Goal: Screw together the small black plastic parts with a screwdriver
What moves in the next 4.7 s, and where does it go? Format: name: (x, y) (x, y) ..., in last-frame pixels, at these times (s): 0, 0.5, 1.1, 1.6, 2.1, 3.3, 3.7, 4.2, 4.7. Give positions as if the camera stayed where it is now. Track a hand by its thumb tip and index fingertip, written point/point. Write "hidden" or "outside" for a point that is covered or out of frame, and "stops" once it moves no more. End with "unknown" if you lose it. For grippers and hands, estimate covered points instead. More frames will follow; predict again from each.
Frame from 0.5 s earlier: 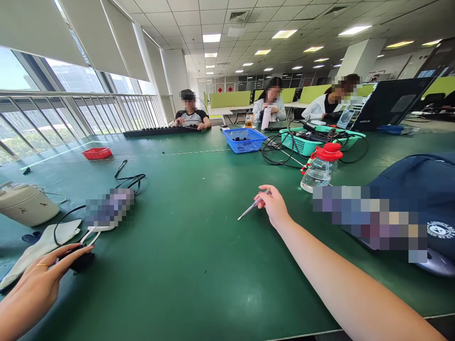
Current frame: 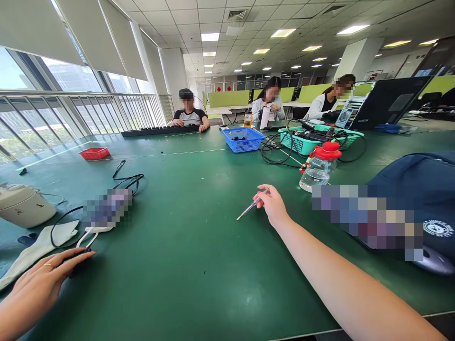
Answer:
clear-handled screwdriver: (253, 205) (252, 205) (244, 205) (242, 204) (242, 204) (241, 204) (240, 204) (242, 201) (243, 200)
small black plastic part: (78, 260) (85, 253) (227, 215) stops
left hand: (66, 266)/(97, 251) (80, 251)/(96, 248) (226, 218)/(234, 213) (224, 224)/(231, 206) (225, 222)/(230, 206) (227, 221)/(230, 211) stops
right hand: (258, 193)/(259, 188) (256, 192)/(258, 187) (241, 204)/(237, 192) (240, 205)/(234, 191) (239, 205)/(237, 187) (245, 204)/(242, 191) (243, 204)/(241, 192) (245, 200)/(246, 189) (243, 199)/(245, 189)

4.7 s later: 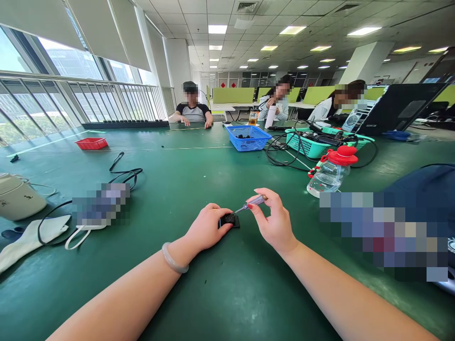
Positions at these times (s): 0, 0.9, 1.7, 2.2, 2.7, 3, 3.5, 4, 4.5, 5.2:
right hand: (250, 203)/(253, 192) (252, 204)/(251, 190) (252, 203)/(252, 188) (251, 204)/(251, 189) (251, 202)/(254, 186) (258, 192)/(260, 191) (255, 189)/(260, 197) (253, 189)/(258, 188) (254, 190)/(261, 183) (251, 194)/(256, 186)

